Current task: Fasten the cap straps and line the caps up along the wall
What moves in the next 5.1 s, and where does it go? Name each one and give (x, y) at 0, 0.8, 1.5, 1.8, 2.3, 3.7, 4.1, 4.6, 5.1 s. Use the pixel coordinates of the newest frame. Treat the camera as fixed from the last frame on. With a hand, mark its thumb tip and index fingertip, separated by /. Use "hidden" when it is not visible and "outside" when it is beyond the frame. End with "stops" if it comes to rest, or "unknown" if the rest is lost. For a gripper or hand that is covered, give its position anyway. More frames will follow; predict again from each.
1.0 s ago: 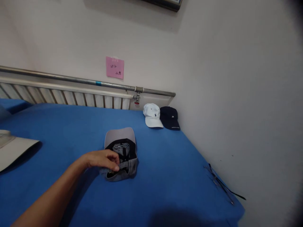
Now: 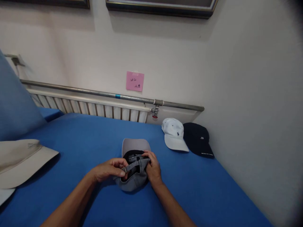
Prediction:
left hand: (124, 175)/(127, 172) (122, 176)/(125, 170) (123, 177)/(125, 173) (125, 176)/(126, 176) (126, 174)/(125, 172) (127, 171)/(121, 172) (126, 172)/(120, 172) (129, 173)/(128, 176) (121, 170)/(121, 172)
right hand: (147, 161)/(141, 157) (141, 170)/(133, 164) (129, 173)/(125, 171) (131, 173)/(129, 174) (129, 174)/(129, 173) (128, 172)/(128, 174) (128, 172)/(129, 174) (130, 174)/(131, 174) (151, 160)/(142, 154)

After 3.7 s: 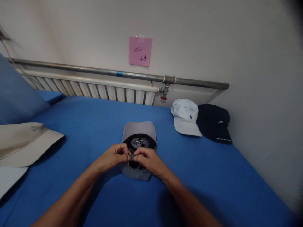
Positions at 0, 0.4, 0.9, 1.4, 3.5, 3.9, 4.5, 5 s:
gray "Always" baseball cap: (139, 147) (139, 147) (139, 147) (140, 151) (146, 176) (125, 168) (131, 155) (137, 162)
left hand: (132, 158)/(126, 157) (132, 158)/(125, 157) (135, 159)/(133, 162) (126, 157)/(126, 158) (103, 183)/(116, 173) (103, 141)/(100, 135) (111, 135)/(110, 128) (124, 144)/(128, 143)
right hand: (134, 158)/(134, 159) (134, 157)/(135, 159) (136, 159)/(137, 159) (159, 146)/(149, 140) (173, 126)/(174, 123) (161, 127)/(151, 127) (155, 138)/(152, 130) (156, 146)/(153, 133)

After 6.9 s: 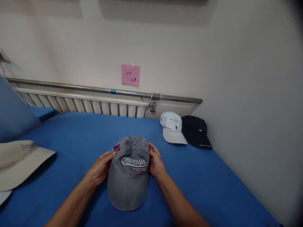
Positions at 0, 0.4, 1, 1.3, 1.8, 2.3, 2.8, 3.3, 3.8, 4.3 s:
gray "Always" baseball cap: (130, 172) (130, 176) (106, 157) (106, 156) (139, 127) (150, 126) stops
left hand: (119, 152)/(118, 153) (122, 159)/(127, 159) (92, 144)/(93, 140) (92, 146)/(96, 138) (113, 147)/(119, 145) (115, 150)/(120, 150) (115, 151)/(122, 149) (118, 151)/(123, 150) (123, 152)/(126, 151) (65, 147)/(70, 146)
right hand: (145, 151)/(148, 144) (143, 150)/(145, 143) (129, 161)/(130, 162) (125, 165)/(130, 168) (147, 137)/(150, 139) (154, 135)/(157, 138) (155, 135)/(156, 137) (159, 136)/(156, 136) (150, 141)/(152, 141) (131, 159)/(129, 159)

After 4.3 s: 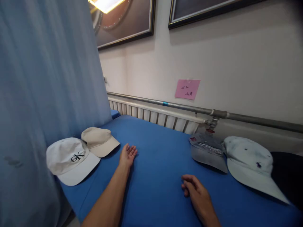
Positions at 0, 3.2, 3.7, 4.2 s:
beige baseball cap: (99, 141) (165, 179) (166, 185) (165, 185)
left hand: (129, 143)/(131, 143) (161, 174)/(160, 177) (160, 168)/(160, 171) (161, 170)/(161, 171)
right hand: (185, 180)/(182, 178) (194, 185)/(192, 182) (222, 219)/(219, 200) (196, 226)/(181, 216)

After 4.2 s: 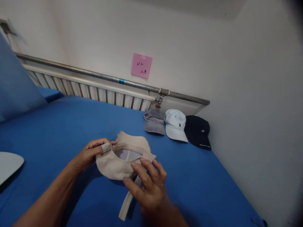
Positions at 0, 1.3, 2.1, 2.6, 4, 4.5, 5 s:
beige baseball cap: (125, 157) (126, 166) (126, 165) (126, 165) (126, 168) (123, 167) (121, 169)
left hand: (109, 147)/(111, 148) (111, 153)/(112, 151) (113, 151)/(112, 150) (113, 152)/(113, 150) (117, 155)/(114, 153) stops
right hand: (138, 181)/(127, 179) (119, 153)/(118, 158) (122, 155)/(124, 159) (121, 155)/(120, 162) (120, 155)/(121, 164) (122, 155)/(119, 160) (127, 158)/(124, 152)

